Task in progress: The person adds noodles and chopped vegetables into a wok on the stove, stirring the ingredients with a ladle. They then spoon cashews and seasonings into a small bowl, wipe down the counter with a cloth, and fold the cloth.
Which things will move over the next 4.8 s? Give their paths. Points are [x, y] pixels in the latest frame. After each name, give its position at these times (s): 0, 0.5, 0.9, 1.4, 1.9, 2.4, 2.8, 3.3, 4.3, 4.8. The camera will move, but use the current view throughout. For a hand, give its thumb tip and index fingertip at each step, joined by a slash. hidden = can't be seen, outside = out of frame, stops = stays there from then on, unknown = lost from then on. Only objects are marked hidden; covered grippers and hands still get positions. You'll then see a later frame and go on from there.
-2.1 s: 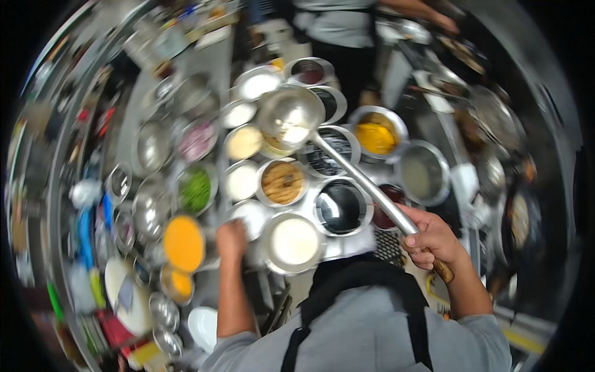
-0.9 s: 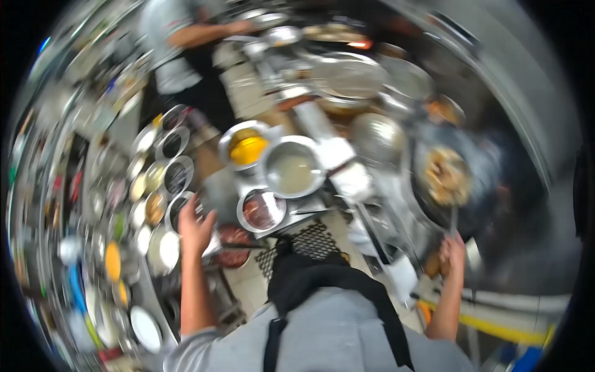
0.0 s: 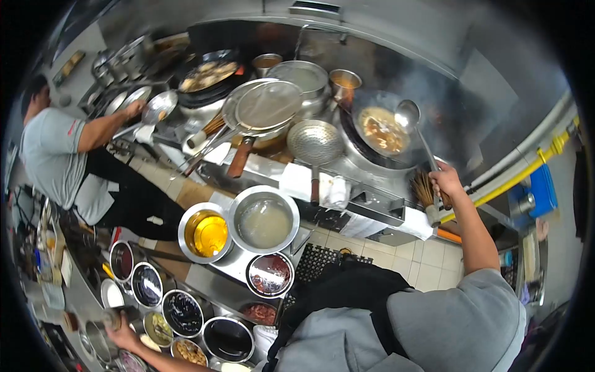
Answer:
long steel ladle with wooden handle: [423, 141] [422, 146] [454, 138] [458, 138] [441, 136] [428, 140] [427, 139] [441, 138] [313, 147] [304, 163]
dark sauce squeeze bottle: [113, 321] [373, 172] [409, 128] [418, 119] [416, 113] [417, 125] [405, 132] [412, 124] [101, 332] [124, 337]
left hand: [120, 313]/[109, 315] [336, 176]/[323, 161] [403, 141]/[390, 127] [410, 133]/[396, 120] [407, 109]/[398, 104] [401, 130]/[389, 120] [396, 137]/[382, 131] [401, 124]/[392, 116] [105, 317]/[93, 325] [130, 319]/[119, 329]
right hand: [431, 175]/[433, 161] [432, 170]/[428, 161] [470, 178]/[462, 164] [472, 172]/[463, 161] [454, 171]/[444, 163] [432, 170]/[430, 157] [429, 168]/[430, 155] [449, 172]/[448, 159] [312, 174]/[317, 159] [301, 188]/[302, 174]

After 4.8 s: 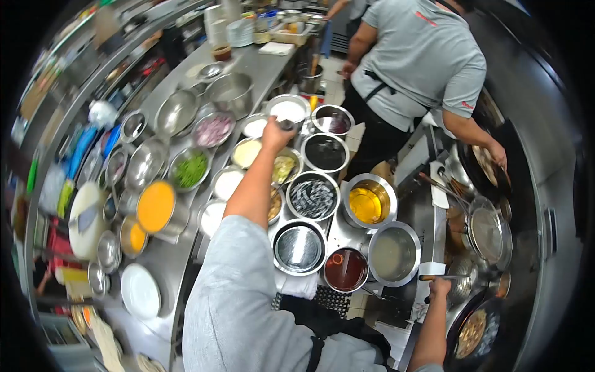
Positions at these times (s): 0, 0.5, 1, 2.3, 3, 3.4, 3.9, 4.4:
long steel ladle with wooden handle: [454, 276] [446, 300] [446, 300] [446, 300] [454, 275] [462, 273] [499, 343] outside
dark sauce squeeze bottle: [286, 127] [248, 229] hidden hidden hidden hidden hidden hidden
block of pale noodles: hidden [107, 349] [107, 349] [276, 352] [375, 289] [423, 280] [473, 315] [469, 330]
left hand: [296, 133]/[275, 117] [224, 357]/[215, 344] outside outside/[234, 369] [346, 319]/[341, 299] [435, 275]/[425, 261] [479, 301]/[475, 299] [468, 319]/[472, 308]
right hand: [435, 280]/[443, 276] [363, 317]/[374, 304] [276, 343]/[273, 331] outside/[344, 369] [426, 263]/[419, 261] [444, 263]/[437, 266] [467, 371]/[473, 368] outside

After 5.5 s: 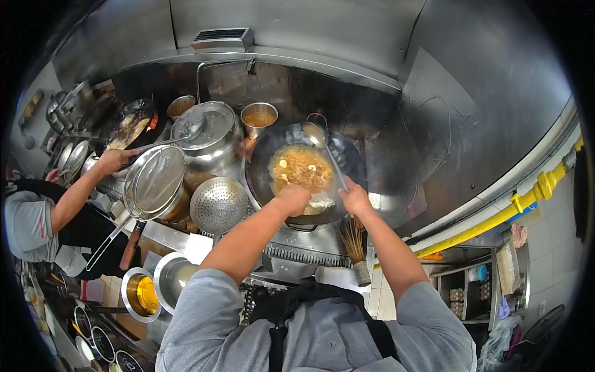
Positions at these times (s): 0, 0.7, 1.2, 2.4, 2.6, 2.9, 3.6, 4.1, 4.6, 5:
long steel ladle with wooden handle: [332, 160] [327, 181] [334, 185] [347, 175] [333, 180] [339, 187] [326, 185] [340, 165] [337, 186] [323, 185]
left hand: [299, 207]/[305, 203] [293, 203]/[296, 200] [294, 197]/[293, 196] [290, 205]/[291, 199] [286, 204]/[286, 201] [291, 197]/[291, 198] [299, 205]/[294, 201] [307, 205]/[297, 202] [319, 214]/[311, 201] [262, 284]/[260, 272]
right hand: [341, 190]/[347, 178] [349, 217]/[349, 199] [356, 223]/[358, 205] [354, 204]/[360, 190] [345, 213]/[350, 199] [359, 225]/[362, 207] [349, 223]/[350, 203] [350, 201]/[356, 183] [361, 227]/[361, 206] [353, 224]/[350, 203]

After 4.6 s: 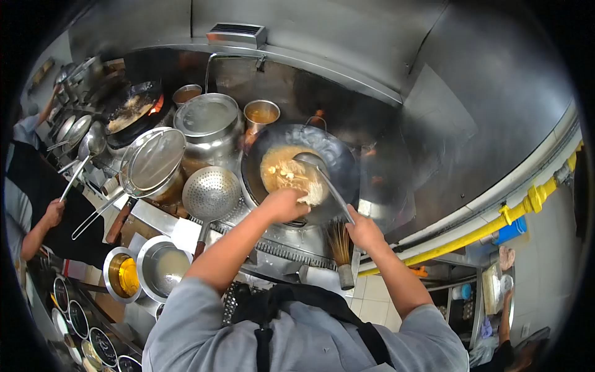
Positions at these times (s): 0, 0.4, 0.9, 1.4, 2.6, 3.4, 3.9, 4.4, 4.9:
long steel ladle with wooden handle: [330, 185] [317, 183] [325, 179] [318, 182] [318, 201] [332, 202] [326, 191] [319, 192] [320, 187]
left hand: [310, 208]/[303, 196] [245, 270]/[245, 258] [247, 280]/[248, 266] [261, 276]/[263, 261] unknown
right hand: [349, 226]/[352, 206] [341, 223]/[341, 202] [340, 214]/[343, 197] [326, 212]/[329, 198] [330, 233]/[330, 222] [344, 246]/[349, 230] [339, 227]/[344, 211] [339, 229]/[341, 210] [331, 219]/[335, 203]

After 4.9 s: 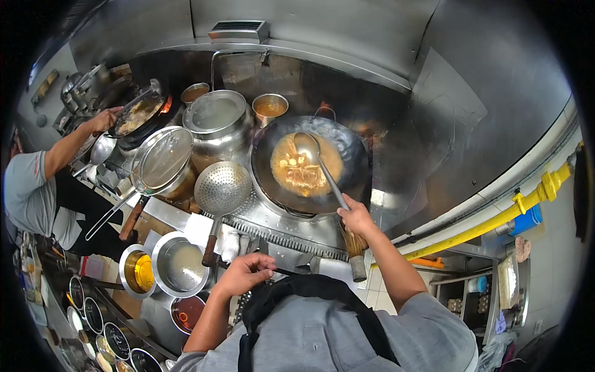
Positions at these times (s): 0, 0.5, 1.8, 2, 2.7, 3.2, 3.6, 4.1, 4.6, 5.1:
long steel ladle with wooden handle: [328, 177] [341, 178] [333, 176] [328, 188] [327, 210] [341, 211] [341, 177] [328, 170] [339, 178] [339, 191]
block of pale noodles: [305, 178] [305, 178] [305, 178] [305, 178] [304, 198] [310, 202] [314, 197] stops
right hand: [341, 209]/[345, 193] [349, 209]/[352, 194] [354, 210]/[353, 191] [349, 224]/[350, 203] [353, 243]/[349, 220] [369, 239]/[365, 220] [357, 208]/[354, 190] [332, 191]/[332, 188] [339, 201]/[339, 195] [342, 209]/[341, 205]

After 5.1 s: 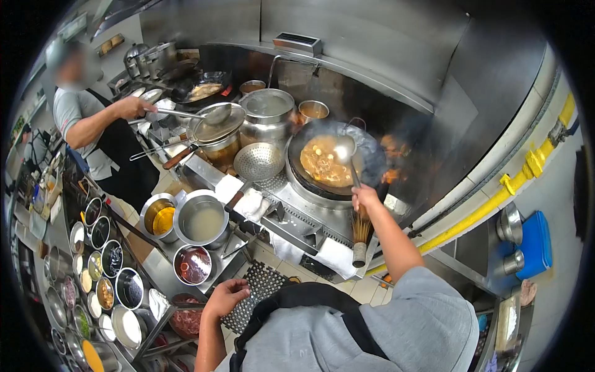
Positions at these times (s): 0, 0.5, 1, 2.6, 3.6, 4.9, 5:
long steel ladle with wooden handle: [353, 173] [355, 178] [343, 178] [351, 161] hidden [360, 182] [360, 179]
left hand: [248, 292]/[246, 285] [251, 292]/[249, 286] [248, 295]/[247, 288] [248, 291]/[245, 286] [241, 323]/[234, 316] [246, 292]/[244, 285] [248, 293]/[245, 286]
right hand: [353, 189]/[353, 187] [352, 195]/[356, 187] [349, 203]/[351, 190] [351, 176]/[351, 172] [356, 176]/[352, 182] [359, 203]/[360, 195] [362, 202]/[363, 193]

